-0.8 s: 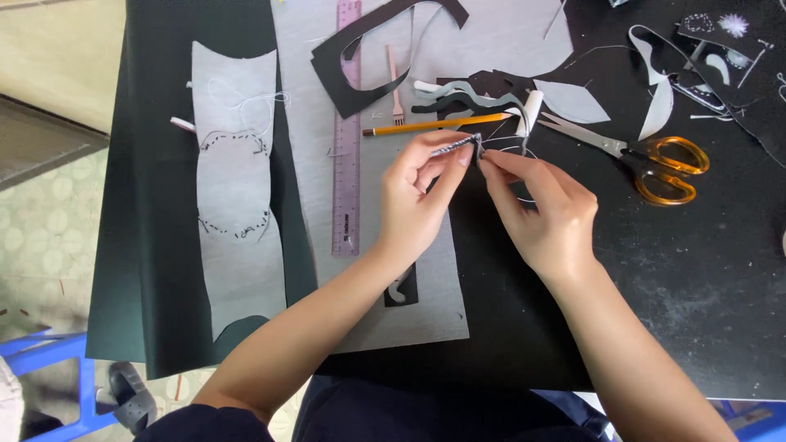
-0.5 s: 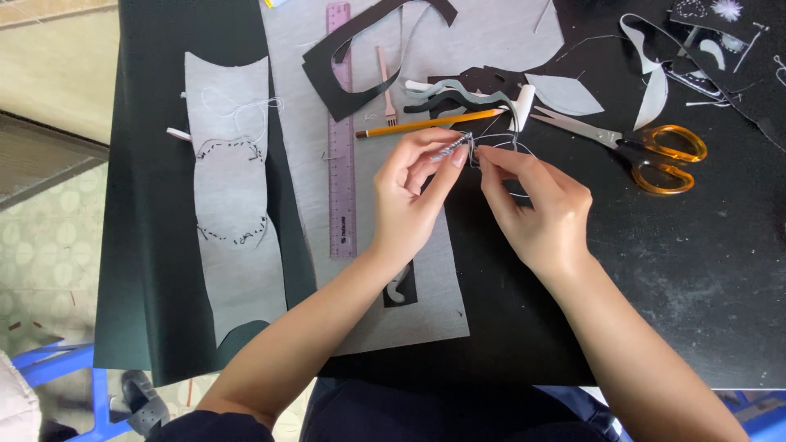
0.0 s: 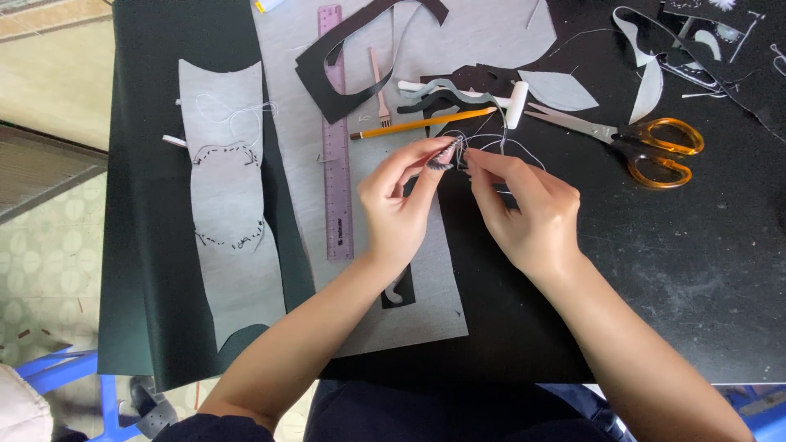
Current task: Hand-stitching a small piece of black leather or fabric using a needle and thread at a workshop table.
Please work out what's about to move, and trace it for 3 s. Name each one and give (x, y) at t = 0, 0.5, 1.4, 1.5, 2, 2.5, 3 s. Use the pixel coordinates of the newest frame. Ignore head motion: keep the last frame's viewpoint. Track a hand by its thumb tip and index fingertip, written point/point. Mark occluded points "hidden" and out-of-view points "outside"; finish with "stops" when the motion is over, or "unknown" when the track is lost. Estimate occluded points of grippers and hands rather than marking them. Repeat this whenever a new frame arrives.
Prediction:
wavy black and grey leather piece with white stitching: (450, 151) (476, 187) (463, 180) (451, 169) (458, 163) (474, 172) (416, 141)
needle with white thread: (468, 147) (484, 159) (472, 152) (461, 148) (469, 142) (475, 145) (468, 170)
left hand: (444, 158)/(447, 141) (455, 181)/(475, 179) (432, 166)/(454, 158) (430, 159)/(445, 145) (443, 158)/(454, 144) (453, 165)/(468, 152) (415, 141)/(417, 125)
right hand: (473, 162)/(472, 158) (492, 174)/(484, 169) (471, 167)/(469, 162) (459, 169)/(456, 168) (478, 162)/(475, 164) (480, 164)/(477, 164) (453, 193)/(449, 179)

